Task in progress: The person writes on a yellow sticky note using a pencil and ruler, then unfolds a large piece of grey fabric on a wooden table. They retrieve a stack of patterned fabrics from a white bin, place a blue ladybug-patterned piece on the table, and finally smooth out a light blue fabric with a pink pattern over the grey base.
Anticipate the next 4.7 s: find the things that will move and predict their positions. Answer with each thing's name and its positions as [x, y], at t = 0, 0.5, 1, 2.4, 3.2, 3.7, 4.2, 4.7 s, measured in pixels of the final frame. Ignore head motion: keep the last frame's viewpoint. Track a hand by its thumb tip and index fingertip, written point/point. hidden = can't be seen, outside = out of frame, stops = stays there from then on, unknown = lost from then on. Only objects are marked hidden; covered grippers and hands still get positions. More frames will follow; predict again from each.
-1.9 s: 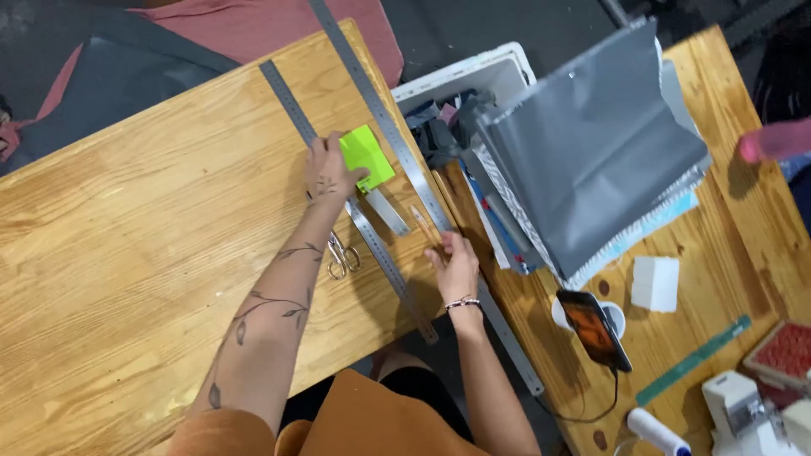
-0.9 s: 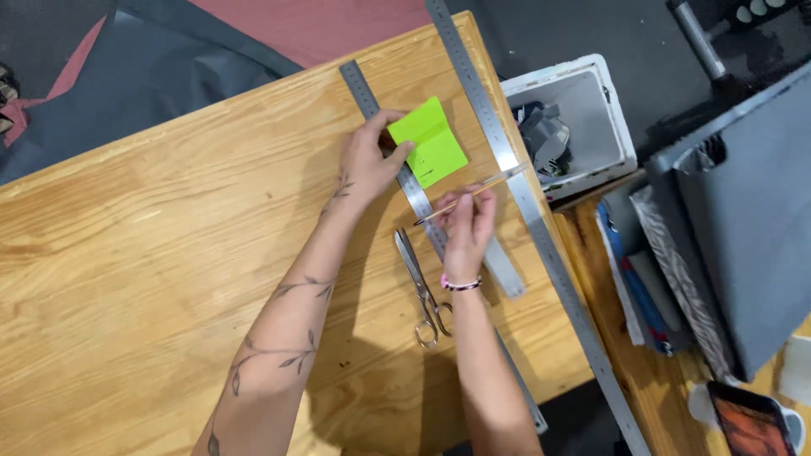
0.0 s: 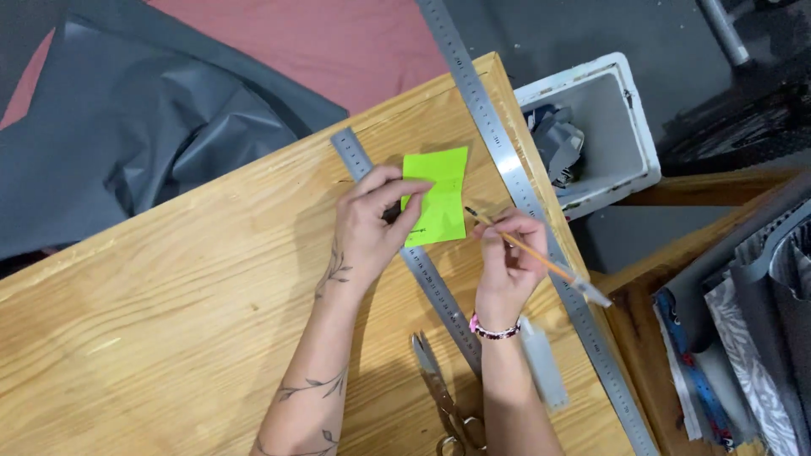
orange pen with clear cap: [537, 256] [502, 268] [497, 268] [513, 270] [507, 273] [497, 270] [492, 268] [485, 269]
right hand: [488, 225]/[497, 230] [469, 232]/[475, 230] [460, 234]/[464, 235] [470, 241]/[476, 244] [472, 240]/[470, 239] [465, 237]/[461, 240] [461, 235]/[461, 239] [451, 236]/[449, 236]

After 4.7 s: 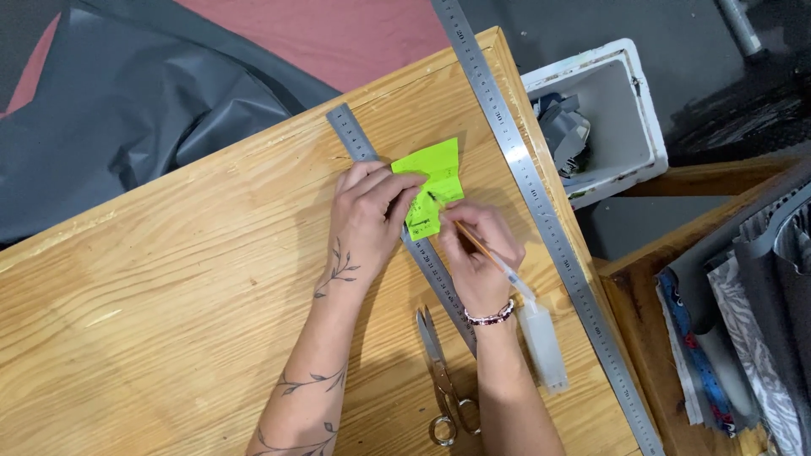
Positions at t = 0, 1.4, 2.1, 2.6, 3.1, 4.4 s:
neon yellow-green sticky note: [428, 186] [458, 186] [465, 179] stops
orange pen with clear cap: [483, 248] [556, 243] [539, 248] [533, 242] [534, 249] [545, 242]
left hand: [414, 187]/[423, 178] [424, 193]/[446, 179] [455, 183]/[458, 182] stops
right hand: [449, 215]/[446, 215] [482, 215]/[488, 218] [479, 213]/[479, 212] [472, 212]/[472, 209] [475, 211]/[477, 214] [489, 206]/[491, 207]

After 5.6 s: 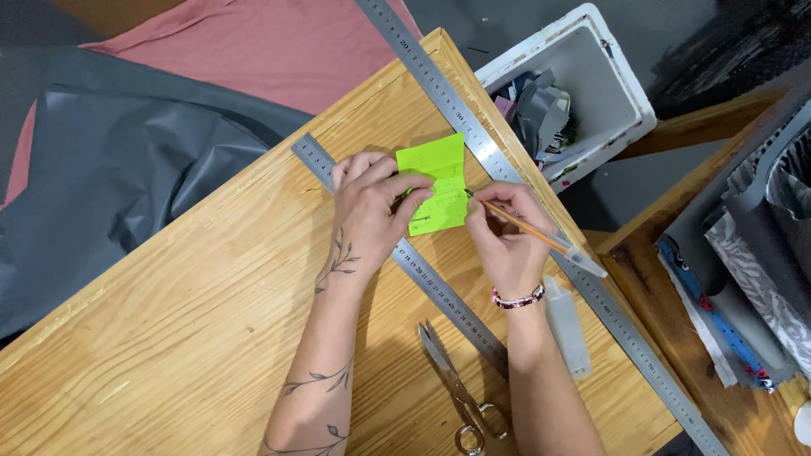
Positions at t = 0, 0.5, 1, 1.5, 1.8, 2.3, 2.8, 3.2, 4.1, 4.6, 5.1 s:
neon yellow-green sticky note: [435, 184] [435, 184] [436, 184] [436, 185] [436, 184] [436, 183] [434, 184] [435, 183] [434, 183] [444, 190] [447, 195]
orange pen with clear cap: [535, 233] [536, 229] [535, 234] [543, 236] [514, 253] [512, 250] [521, 248] [519, 248] [527, 247] [540, 210] [552, 216]
left hand: [430, 189]/[430, 186] [429, 189]/[431, 185] [429, 190]/[431, 186] [430, 189]/[431, 187] [430, 189]/[432, 185] [429, 188]/[432, 186] [427, 188]/[431, 186] [428, 187]/[431, 184] [429, 188]/[430, 185] [443, 200]/[439, 191] [445, 208]/[443, 187]
right hand: [475, 201]/[475, 198] [483, 207]/[487, 203] [471, 211]/[471, 206] [477, 213]/[477, 208] [459, 220]/[462, 221] [455, 216]/[456, 219] [458, 212]/[463, 217] [461, 213]/[464, 216] [468, 213]/[471, 213] [471, 201]/[478, 193] [486, 197]/[489, 193]

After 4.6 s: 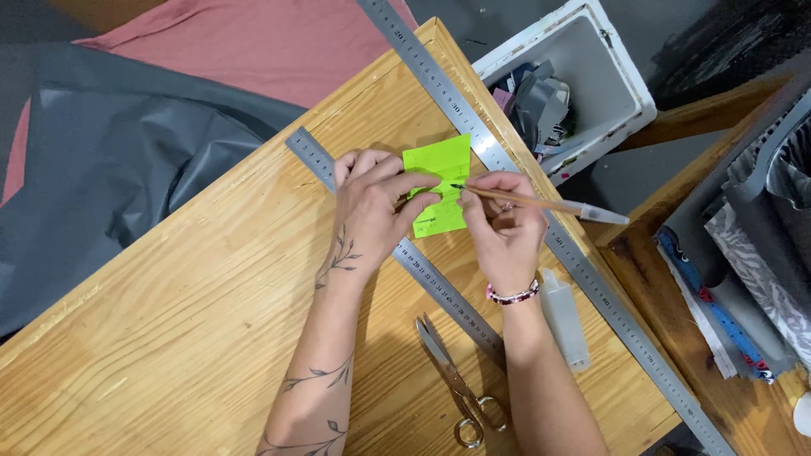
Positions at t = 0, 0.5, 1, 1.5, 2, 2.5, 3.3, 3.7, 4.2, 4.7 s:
orange pen with clear cap: [539, 203] [551, 209] [527, 207] [523, 216] [530, 222] [516, 224] [519, 225] [527, 221] stops
right hand: [469, 195]/[475, 186] [484, 190]/[486, 186] [462, 197]/[466, 189] [459, 197]/[460, 192] [466, 195]/[471, 193] [458, 196]/[456, 196] [462, 193]/[461, 194] [466, 193]/[466, 192] stops

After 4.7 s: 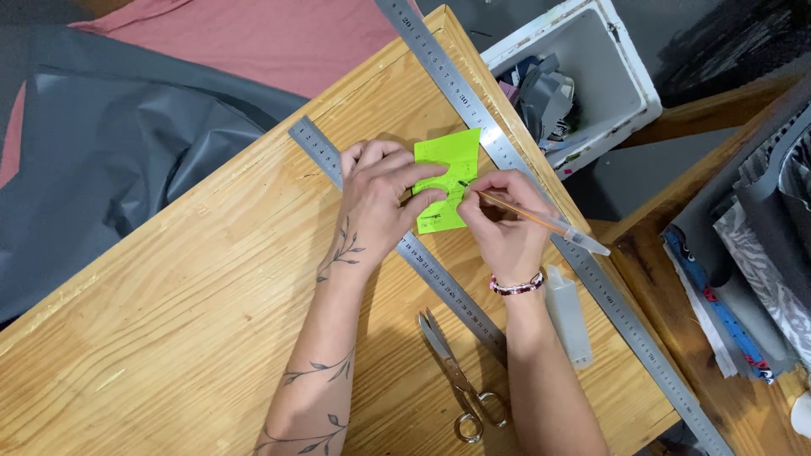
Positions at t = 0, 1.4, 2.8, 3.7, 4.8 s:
orange pen with clear cap: [533, 218] [607, 212] [558, 176] [543, 176] [524, 146]
right hand: [471, 189]/[472, 189] [542, 175]/[560, 179] [514, 182]/[520, 179] [501, 183]/[506, 181] [503, 177]/[499, 150]

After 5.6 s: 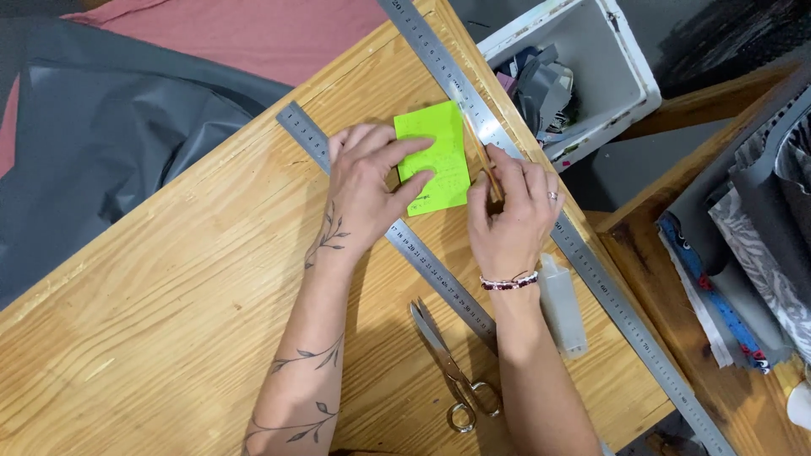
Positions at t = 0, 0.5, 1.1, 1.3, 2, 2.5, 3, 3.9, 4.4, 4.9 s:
large dark grey fabric sheet: [110, 137] [110, 137] [110, 137] [110, 137] [110, 137] [110, 137] [110, 137] [110, 137] [16, 296] outside
left hand: [430, 175]/[429, 144] [405, 139]/[397, 96] [297, 150]/[311, 139] [334, 328]/[311, 307] outside outside outside outside [7, 449]/[8, 445] outside
right hand: [487, 176]/[488, 150] [508, 168]/[505, 159] [514, 193]/[499, 185] [462, 287]/[457, 287] outside outside outside unknown

